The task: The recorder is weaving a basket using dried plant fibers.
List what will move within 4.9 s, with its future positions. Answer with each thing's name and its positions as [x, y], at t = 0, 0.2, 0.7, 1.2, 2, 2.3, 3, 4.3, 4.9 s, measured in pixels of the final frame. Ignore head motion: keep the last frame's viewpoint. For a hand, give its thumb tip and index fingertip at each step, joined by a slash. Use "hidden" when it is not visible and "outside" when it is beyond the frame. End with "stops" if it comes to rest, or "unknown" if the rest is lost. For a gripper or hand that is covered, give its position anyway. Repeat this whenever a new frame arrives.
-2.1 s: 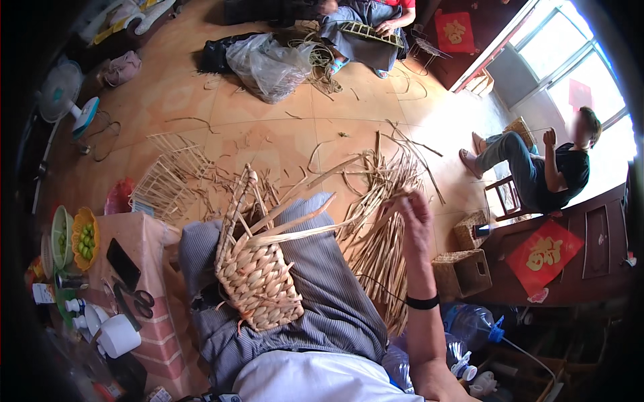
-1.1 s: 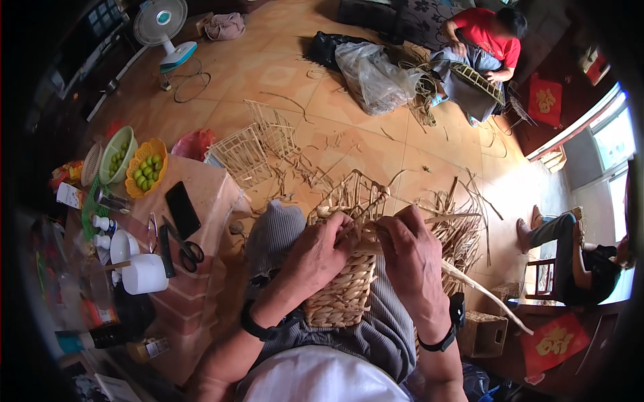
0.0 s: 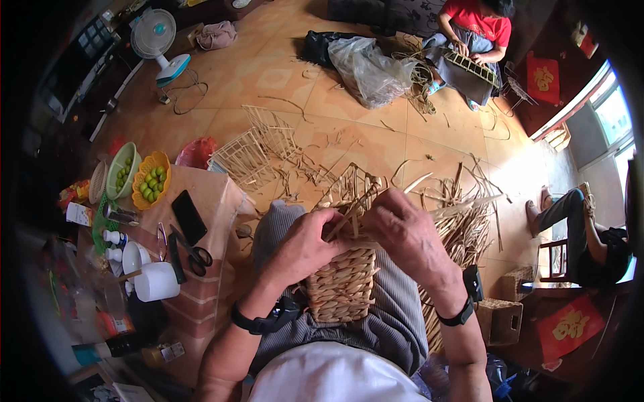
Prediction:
left hand: [348, 238]/[342, 225] [351, 234]/[346, 227] [361, 238]/[361, 227] [358, 237]/[364, 230] [365, 243]/[366, 232] [370, 229]/[357, 228] [365, 221]/[357, 213] [363, 214]/[358, 225] [353, 238]/[347, 235]
right hand: [374, 233]/[373, 223] [376, 230]/[383, 211] [389, 239]/[390, 229] [371, 259]/[382, 239] [383, 230]/[388, 220] [386, 224]/[396, 214] [365, 213]/[374, 199] [392, 214]/[388, 208] [381, 204]/[380, 212]

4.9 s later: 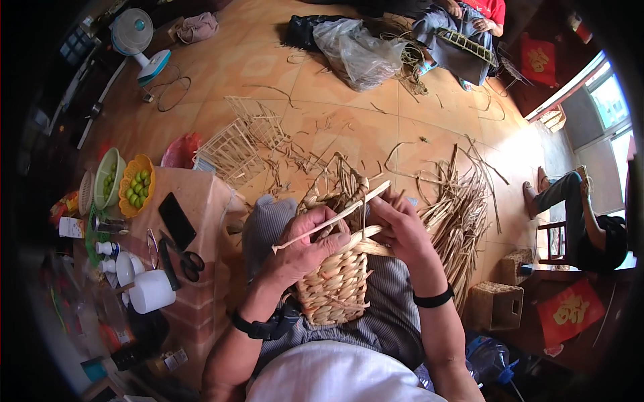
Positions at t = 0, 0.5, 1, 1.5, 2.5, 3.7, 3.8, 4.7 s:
partly woven straw basket: [333, 259] [340, 252] [322, 249] [329, 239] [329, 241] [300, 232] [293, 235] [291, 234]
left hand: [349, 235]/[343, 231] [347, 235]/[343, 230] [261, 192]/[281, 217] [278, 165]/[295, 185] [293, 245]/[279, 202] [230, 226]/[233, 212] [221, 230]/[225, 216] [220, 231]/[223, 217]
right hand: [378, 196]/[377, 204] [365, 200]/[358, 194] [354, 220]/[356, 209] [341, 208]/[358, 216] [385, 214]/[367, 229] [418, 267]/[416, 268] [409, 266]/[409, 266] [401, 263]/[403, 259]

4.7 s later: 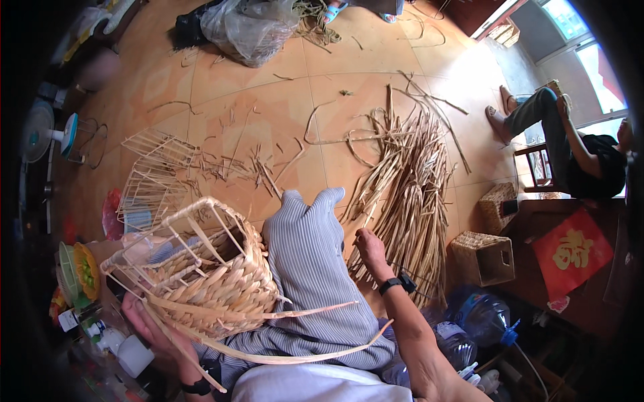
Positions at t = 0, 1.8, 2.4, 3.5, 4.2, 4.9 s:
partly woven straw basket: [199, 276] [192, 302] [195, 298] [196, 299] [203, 297] [198, 304]
long dried fiber strand: [372, 211] [237, 363] [240, 360] [228, 255] [265, 308] [175, 335]
left hand: [135, 305]/[136, 289] [164, 283]/[157, 270] [171, 279]/[163, 272] [173, 285]/[176, 274] [177, 257]/[174, 256] [170, 285]/[159, 265]
right hand: [357, 240]/[358, 235] [183, 287]/[170, 279] [205, 298]/[177, 289] [174, 275]/[177, 262] [163, 266]/[144, 257] [182, 266]/[151, 245]

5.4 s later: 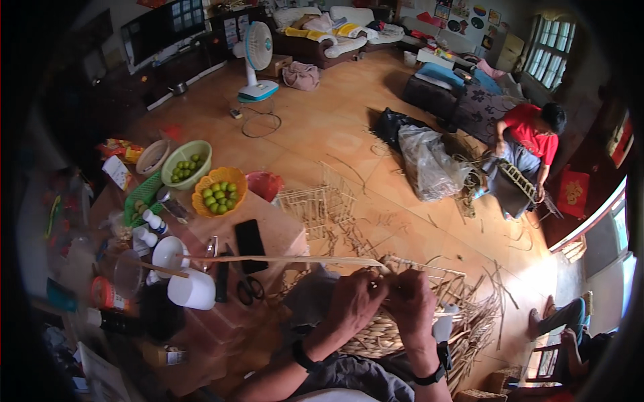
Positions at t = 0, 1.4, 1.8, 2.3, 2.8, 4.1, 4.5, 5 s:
partly woven straw basket: [387, 317] [388, 314] [386, 312] [389, 313] [393, 312] [394, 311] stops
long dried fiber strand: [287, 259] [319, 235] [359, 243] [341, 223] [352, 241] [418, 318] hidden hidden
left hand: [387, 281]/[379, 280] [388, 285]/[381, 283] [379, 285]/[373, 287] [378, 292]/[373, 289] [377, 290]/[371, 288] [377, 286]/[369, 286] [356, 283]/[366, 271] [368, 293]/[384, 285]
right hand: [380, 293]/[400, 278] [395, 297]/[408, 287] [398, 316]/[405, 309] [396, 306]/[408, 305] [399, 317]/[406, 320] [466, 333]/[452, 343] [402, 314]/[413, 300] [378, 325]/[388, 320]

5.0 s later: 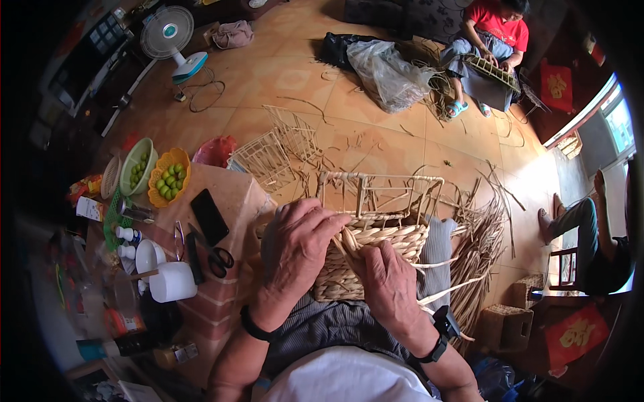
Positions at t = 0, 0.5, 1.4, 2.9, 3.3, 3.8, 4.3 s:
partly woven straw basket: [368, 239] [365, 242] [367, 243] [372, 246] [378, 245] [390, 241] [381, 238]
left hand: [327, 231]/[344, 217] [333, 227]/[345, 220] [349, 243]/[353, 222] [345, 246]/[349, 221] [350, 245]/[353, 223] [357, 257]/[360, 233] [354, 244]/[361, 221]
right hand: [356, 264]/[364, 256] [369, 257]/[381, 244] [390, 263]/[377, 262] [357, 201]/[357, 190] [349, 195]/[336, 183] [390, 203]/[381, 196] [425, 118]/[422, 118]

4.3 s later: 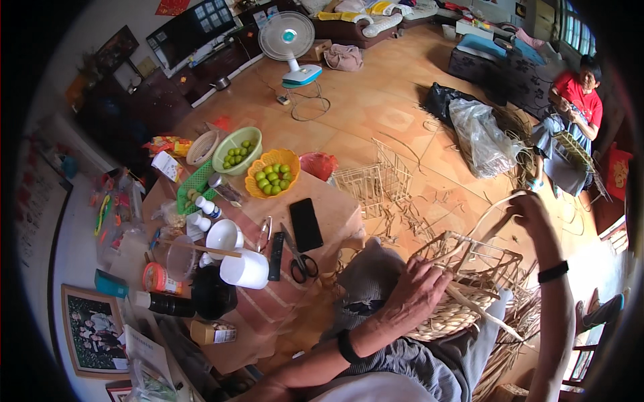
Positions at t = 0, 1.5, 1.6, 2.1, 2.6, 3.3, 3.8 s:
partly woven straw basket: [461, 289] [445, 293] [447, 293] [447, 290] [450, 289] [455, 289] [455, 289]
left hand: [437, 289]/[449, 271] [437, 289]/[434, 274] [438, 290]/[434, 273] [439, 292]/[436, 273] [439, 288]/[440, 270] [439, 294]/[440, 279] [440, 295]/[442, 283]
right hand: [516, 194]/[514, 193] [452, 295]/[462, 276] [454, 297]/[462, 279] [451, 294]/[462, 279] [449, 289]/[456, 282] [453, 292]/[458, 288] [453, 303]/[461, 299]

